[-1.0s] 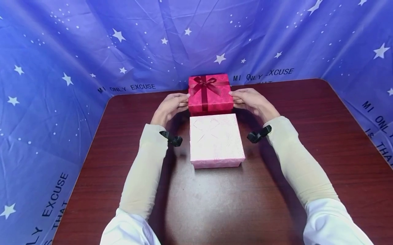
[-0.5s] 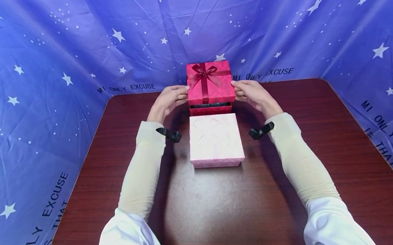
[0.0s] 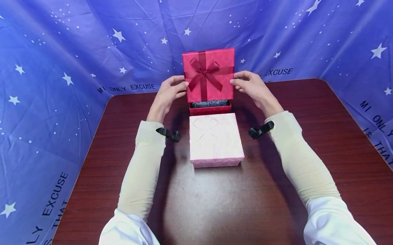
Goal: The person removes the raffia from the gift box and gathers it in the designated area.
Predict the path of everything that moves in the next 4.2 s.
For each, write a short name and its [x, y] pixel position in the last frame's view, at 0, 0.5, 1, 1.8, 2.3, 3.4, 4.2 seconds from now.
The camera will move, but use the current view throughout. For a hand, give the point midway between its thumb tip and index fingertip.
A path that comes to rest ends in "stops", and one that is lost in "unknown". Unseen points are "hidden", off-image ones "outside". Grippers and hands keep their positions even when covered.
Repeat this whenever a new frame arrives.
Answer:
red box lid with bow: [209, 76] [208, 76] [204, 83] [186, 84] [173, 87] [152, 99] [152, 107]
left hand: [189, 79] [185, 75] [182, 80] [166, 84] [155, 87] [136, 100] [137, 107]
right hand: [234, 78] [235, 76] [230, 77] [211, 77] [198, 80] [174, 95] [172, 106]

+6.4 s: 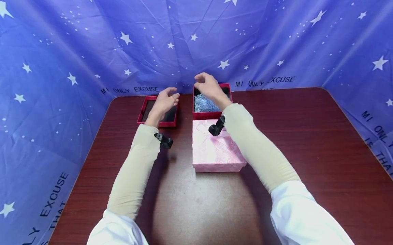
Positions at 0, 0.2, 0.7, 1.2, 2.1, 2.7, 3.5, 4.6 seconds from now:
bunch of light blue raffia: [208, 104] [208, 104] [208, 104] [210, 103] [211, 101] [214, 97] hidden [244, 79]
left hand: [180, 91] [188, 92] [196, 97] stops
right hand: [197, 80] [204, 82] [211, 89] [211, 97] [212, 98] [216, 88] unknown

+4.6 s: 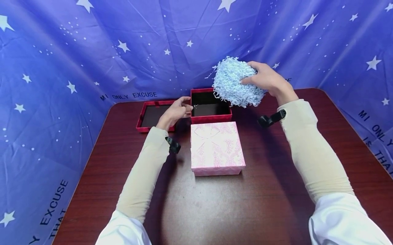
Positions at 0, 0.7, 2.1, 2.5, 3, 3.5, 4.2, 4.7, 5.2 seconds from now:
bunch of light blue raffia: [238, 82] [260, 91] [271, 107] stops
pink box lid with bow: [217, 146] [217, 146] [217, 146] [217, 146] [217, 146] [217, 146] [217, 139] [217, 127] [219, 111]
left hand: [194, 103] [194, 103] [194, 105] [193, 118] [196, 132] [197, 135] [195, 128] [195, 120] [194, 107]
right hand: [247, 69] [270, 79] [277, 88] [262, 95] [238, 126] [237, 135] [240, 127] [242, 115] [245, 105]

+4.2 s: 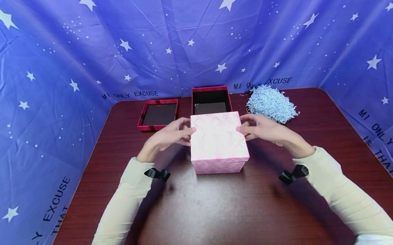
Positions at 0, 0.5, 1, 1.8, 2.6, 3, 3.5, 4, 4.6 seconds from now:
pink box lid with bow: [218, 137] [218, 125] [220, 110] [218, 105] [204, 104] [186, 107] [167, 117] [153, 128] [146, 140]
left hand: [196, 126] [196, 118] [196, 105] [194, 104] [180, 107] [162, 111] [144, 121] [132, 132] [127, 143]
right hand: [241, 125] [243, 114] [246, 103] [249, 100] [233, 102] [214, 106] [193, 118] [175, 133] [166, 145]

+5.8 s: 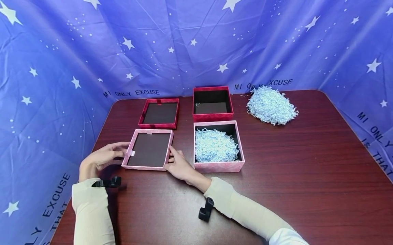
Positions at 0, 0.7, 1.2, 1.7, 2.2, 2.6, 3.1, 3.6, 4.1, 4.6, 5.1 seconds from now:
bunch of light blue raffia: [216, 146] [216, 146] [216, 146] [216, 146] [216, 146] [216, 146] [210, 147] [209, 147] [214, 146] [220, 134] [247, 117]
left hand: [130, 150] [129, 147] [136, 127] [164, 122] [185, 124] [196, 130] stops
right hand: [168, 156] [168, 151] [164, 141] [189, 124] [208, 120] [210, 133] [206, 141] [206, 146] [212, 140] [223, 122] [254, 104]

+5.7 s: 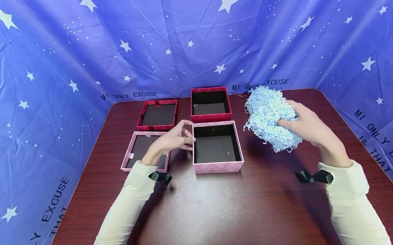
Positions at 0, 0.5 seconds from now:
bunch of light blue raffia: [274, 125] [286, 136]
right hand: [283, 111] [294, 122]

